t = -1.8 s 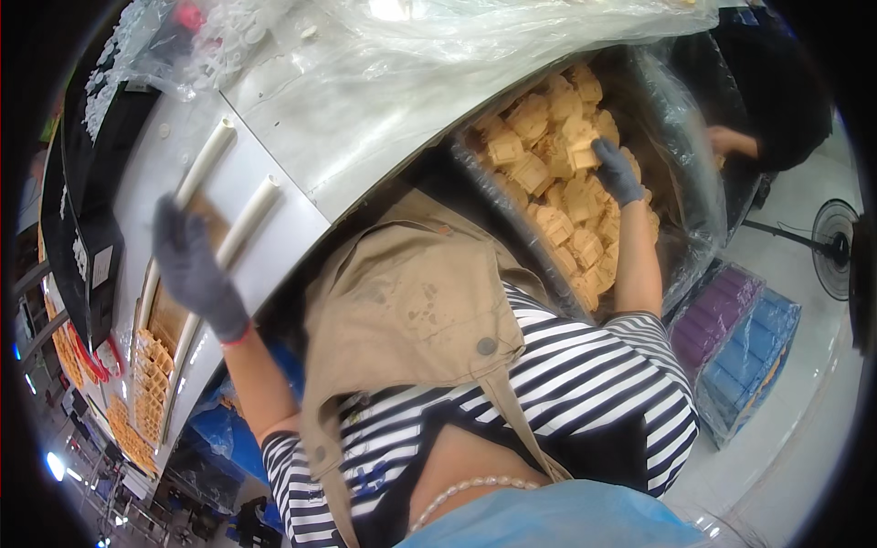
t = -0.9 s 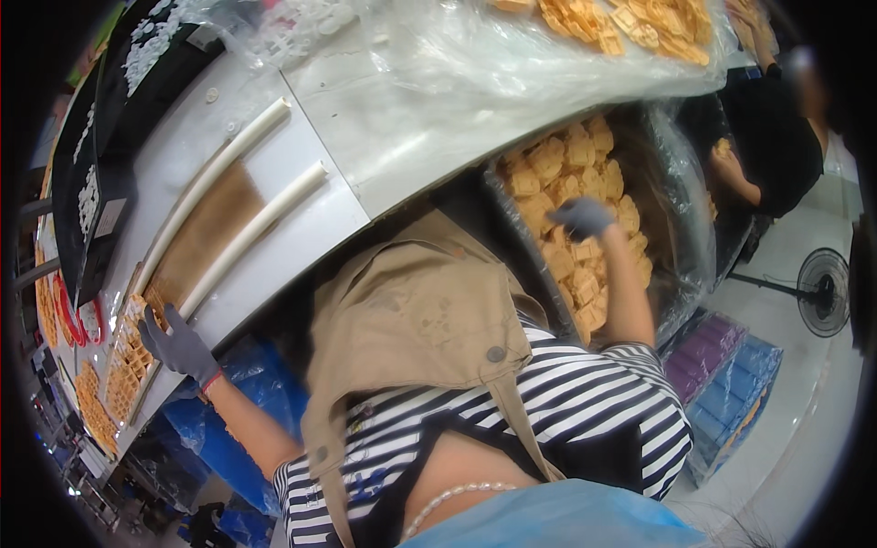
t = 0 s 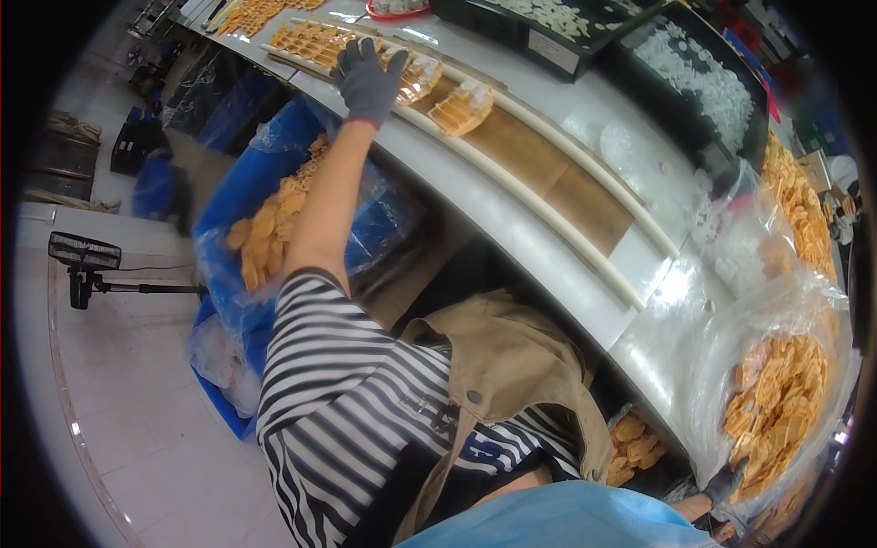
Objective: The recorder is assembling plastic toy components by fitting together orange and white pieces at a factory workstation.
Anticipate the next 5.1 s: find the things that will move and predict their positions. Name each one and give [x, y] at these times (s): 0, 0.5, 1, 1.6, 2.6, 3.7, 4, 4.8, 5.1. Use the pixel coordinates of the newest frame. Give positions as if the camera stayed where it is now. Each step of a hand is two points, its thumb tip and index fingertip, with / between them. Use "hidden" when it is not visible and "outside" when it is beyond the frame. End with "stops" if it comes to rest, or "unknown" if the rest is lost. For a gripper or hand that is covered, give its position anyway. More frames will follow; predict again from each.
orange housing base with white gears: [462, 107] [477, 116] [583, 202] [632, 251] [629, 255] [657, 355] [660, 349] [636, 346] [627, 360]
orange housing base with white gears: [417, 78] [440, 94] [544, 169] [603, 221] [607, 214] stops
orange housing base with white gears: [402, 71] [409, 72] [514, 139] [574, 190] [567, 178] stops
orange housing base with white gears: [368, 59] [367, 61] [476, 111] [532, 154] [526, 148] stops
orange plastic housing cover: hidden hidden [703, 336] [654, 272] [640, 253] [660, 350] [663, 344] [633, 340] [623, 353]
left hand: [403, 55]/[370, 36] [428, 69]/[395, 47] [530, 147]/[487, 94] [597, 234]/[589, 164] [611, 274]/[633, 234] [649, 371]/[682, 338] [648, 359]/[679, 327] [640, 351]/[662, 339] [643, 370]/[662, 358]
right hand: [739, 460]/[743, 457] [749, 446]/[762, 445] [694, 351]/[686, 333] [664, 295]/[655, 297] [645, 261]/[671, 256] [715, 348]/[682, 345] [725, 353]/[683, 333] [628, 359]/[671, 339] [632, 371]/[669, 362]

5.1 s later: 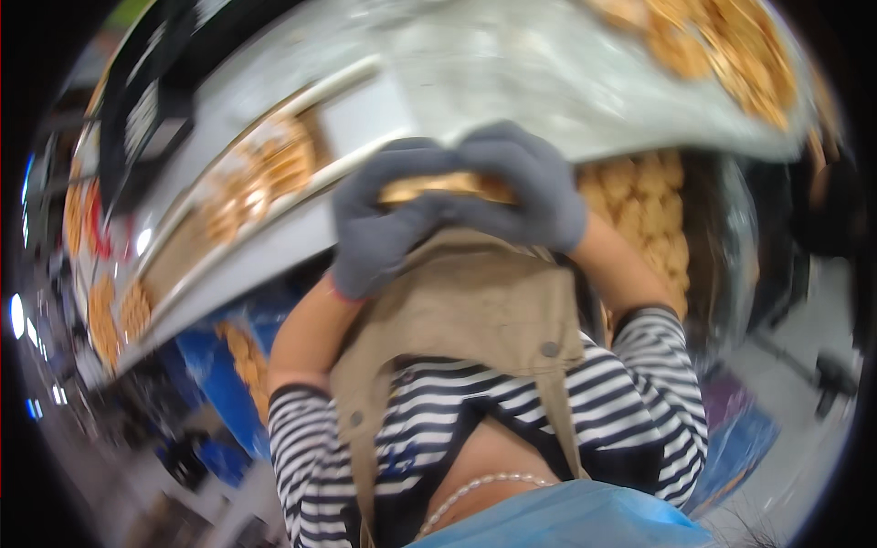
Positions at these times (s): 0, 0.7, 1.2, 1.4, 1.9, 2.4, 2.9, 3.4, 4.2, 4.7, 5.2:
orange housing base with white gears: [445, 193] [625, 216] stops
orange housing base with white gears: [285, 153] [285, 153] [267, 163] [281, 148] [287, 143] [318, 130] [340, 129] [362, 159] [413, 157] [397, 178] [390, 173]
orange plastic housing cover: [445, 186] [626, 213] stops
orange plastic housing cover: hidden hidden hidden hidden hidden [734, 93] [734, 55] [412, 147] [405, 147] [390, 172] [382, 168]
left hand: [442, 198]/[440, 159] [404, 148]/[402, 113] [296, 186]/[287, 165] [291, 189]/[281, 172] [344, 183]/[315, 154] [336, 147]/[276, 110] [308, 142]/[312, 104] [316, 141]/[366, 107] [410, 159]/[389, 118] [417, 189]/[376, 144] [360, 185]/[352, 128]
right hand: [447, 206]/[449, 151] [629, 209]/[631, 207] [723, 116]/[721, 109] [692, 50]/[701, 39] [669, 29]/[683, 45] [741, 83]/[742, 85] [743, 86]/[739, 72] [448, 149]/[453, 149] [431, 78]/[430, 98] [396, 81]/[406, 129] [401, 198]/[413, 117]

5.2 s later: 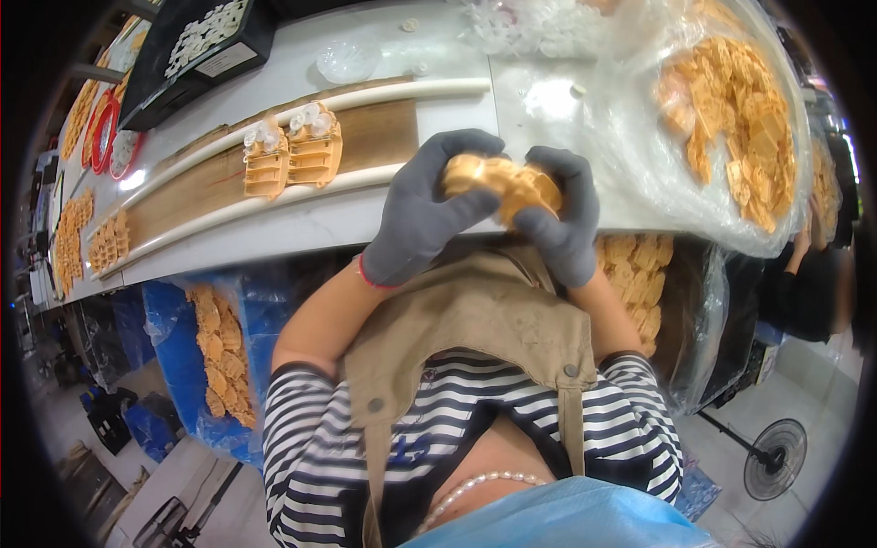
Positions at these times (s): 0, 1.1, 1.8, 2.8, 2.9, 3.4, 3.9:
orange housing base with white gears: [502, 192] [650, 297] hidden hidden hidden hidden hidden
orange housing base with white gears: [312, 145] [324, 126] [369, 126] [484, 159] [489, 162] [498, 168] [528, 189]
orange plastic housing cover: [502, 185] [652, 294] hidden hidden hidden hidden hidden
orange plastic housing cover: hidden hidden hidden [603, 163] [557, 175] [501, 162] [528, 179]
left hand: [492, 192]/[487, 139] [358, 122]/[312, 89] [380, 142]/[331, 103] [463, 189]/[483, 145] [472, 174]/[495, 142] [479, 143]/[497, 129] [532, 197]/[523, 148]
right hand: [511, 217]/[530, 153] [655, 303]/[653, 298] [701, 171]/[718, 155] [626, 154]/[612, 121] [577, 160]/[569, 127] [533, 155]/[543, 131] [572, 130]/[557, 136]

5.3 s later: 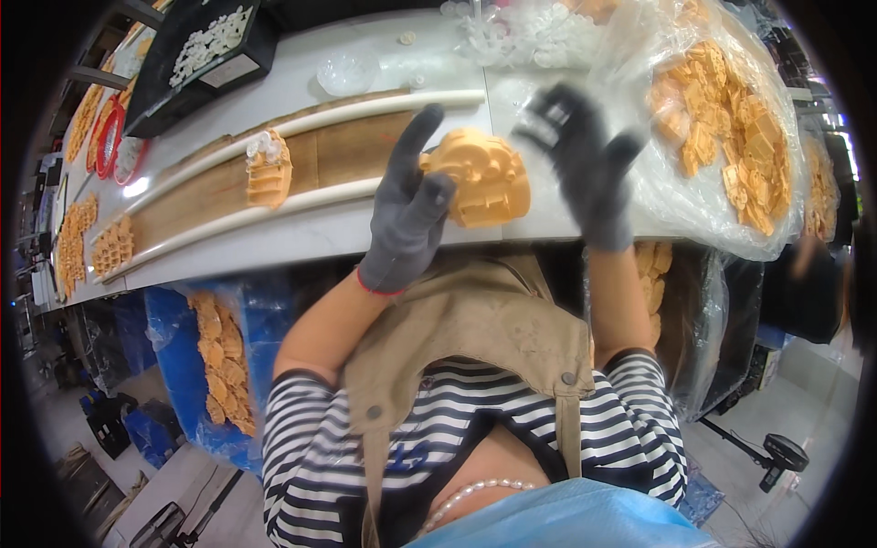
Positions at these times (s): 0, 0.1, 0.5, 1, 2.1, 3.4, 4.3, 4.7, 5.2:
orange housing base with white gears: [477, 181] [490, 174] [528, 216] [588, 242] [671, 298] hidden hidden hidden hidden
orange housing base with white gears: [267, 169] [267, 169] [267, 169] [267, 169] [275, 155] [266, 150] [554, 209] [543, 209] [554, 209]
orange plastic housing cover: [478, 177] [490, 170] [529, 208] [590, 236] [672, 296] hidden hidden hidden hidden
orange plastic housing cover: hidden hidden hidden hidden hidden [714, 176] [564, 206] [548, 207] [554, 199]
left hand: [457, 182]/[452, 126] [450, 167]/[443, 110] [530, 224]/[536, 190] [586, 251]/[594, 219] [258, 125]/[234, 104] [253, 154]/[268, 136] [537, 162]/[557, 157] [552, 187]/[544, 164] [569, 222]/[557, 171]
right hand: [633, 135]/[554, 95] [535, 193]/[519, 136] [525, 243]/[548, 186] [579, 263]/[605, 217] [677, 296]/[678, 292] [715, 174]/[734, 178] [590, 179]/[573, 145] [565, 177]/[563, 148] [591, 163]/[576, 165]

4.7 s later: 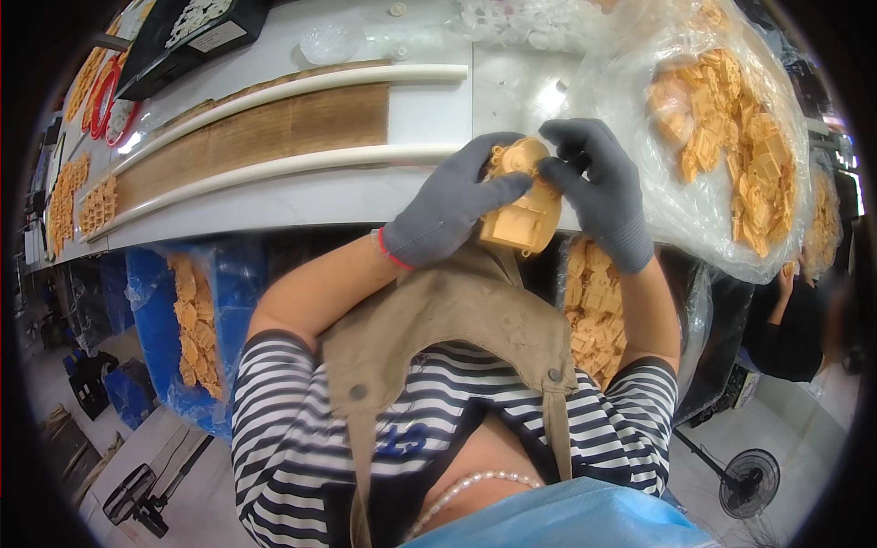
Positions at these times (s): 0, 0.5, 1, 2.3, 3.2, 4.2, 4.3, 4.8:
orange housing base with white gears: [518, 199] [523, 196] [490, 149] [541, 190] [637, 338] hidden hidden hidden
orange plastic housing cover: [521, 196] [525, 189] [494, 149] [531, 185] [639, 336] hidden hidden hidden
left hand: [525, 175]/[524, 150] [539, 215]/[534, 159] [480, 153]/[473, 96] [525, 174]/[527, 142] [497, 190]/[506, 156] [80, 206]/[71, 222] [82, 204]/[76, 217] [86, 209]/[73, 234]
right hand: [543, 167]/[545, 136] [568, 153]/[555, 155] [607, 182]/[566, 120] [564, 168]/[540, 155] [626, 323]/[626, 330] [676, 113]/[689, 107] [444, 19]/[434, 7] [208, 125]/[181, 129]

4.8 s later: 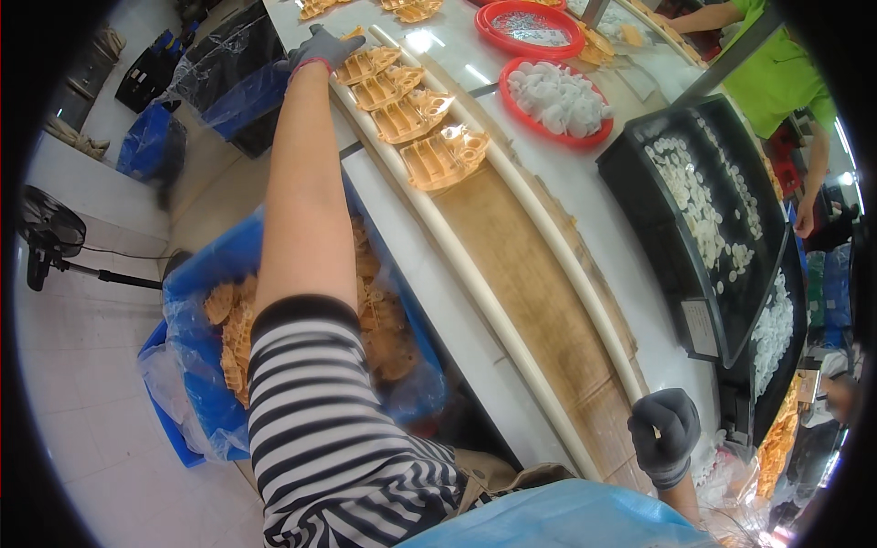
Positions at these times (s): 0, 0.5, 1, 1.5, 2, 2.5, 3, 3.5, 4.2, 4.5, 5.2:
ribbed orange housing base: [445, 158] [445, 158] [445, 158] [479, 207] [624, 473] [637, 520] [652, 524] [645, 530] hidden hidden hidden
ribbed orange housing base: [412, 116] [412, 116] [412, 116] [447, 165] [621, 453] [639, 507] [639, 507] [633, 499] [645, 499] stops
ribbed orange housing base: [388, 86] [388, 86] [388, 86] [421, 135] [608, 417] [628, 464] [626, 437] [620, 474] [630, 469] stops
ribbed orange housing base: [367, 64] [367, 64] [367, 61] [400, 96] [589, 326] [618, 397] [614, 389] [614, 425] [614, 435] stops
ribbed orange housing base: [348, 37] [352, 39] [338, 40] [338, 40] [338, 40] [338, 40] [338, 40] [338, 40] [338, 40] [338, 34] [333, 4]
left hand: [358, 40]/[312, 25] [362, 51]/[339, 39] [379, 39]/[367, 32] [451, 112]/[421, 71] [614, 376]/[608, 306] [630, 435]/[639, 385] [614, 419]/[636, 380] [627, 411]/[651, 382] [357, 41]/[321, 20] [358, 45]/[325, 35] [358, 17]/[320, 14]
right hand: [634, 418]/[641, 411] [630, 397]/[633, 391] [587, 350]/[589, 331] [443, 255]/[449, 203] [601, 479]/[612, 463] [619, 515]/[635, 506] [636, 507]/[665, 494] [599, 491]/[627, 473] [678, 439]/[681, 426] [684, 423]/[687, 408] [685, 426]/[687, 414]

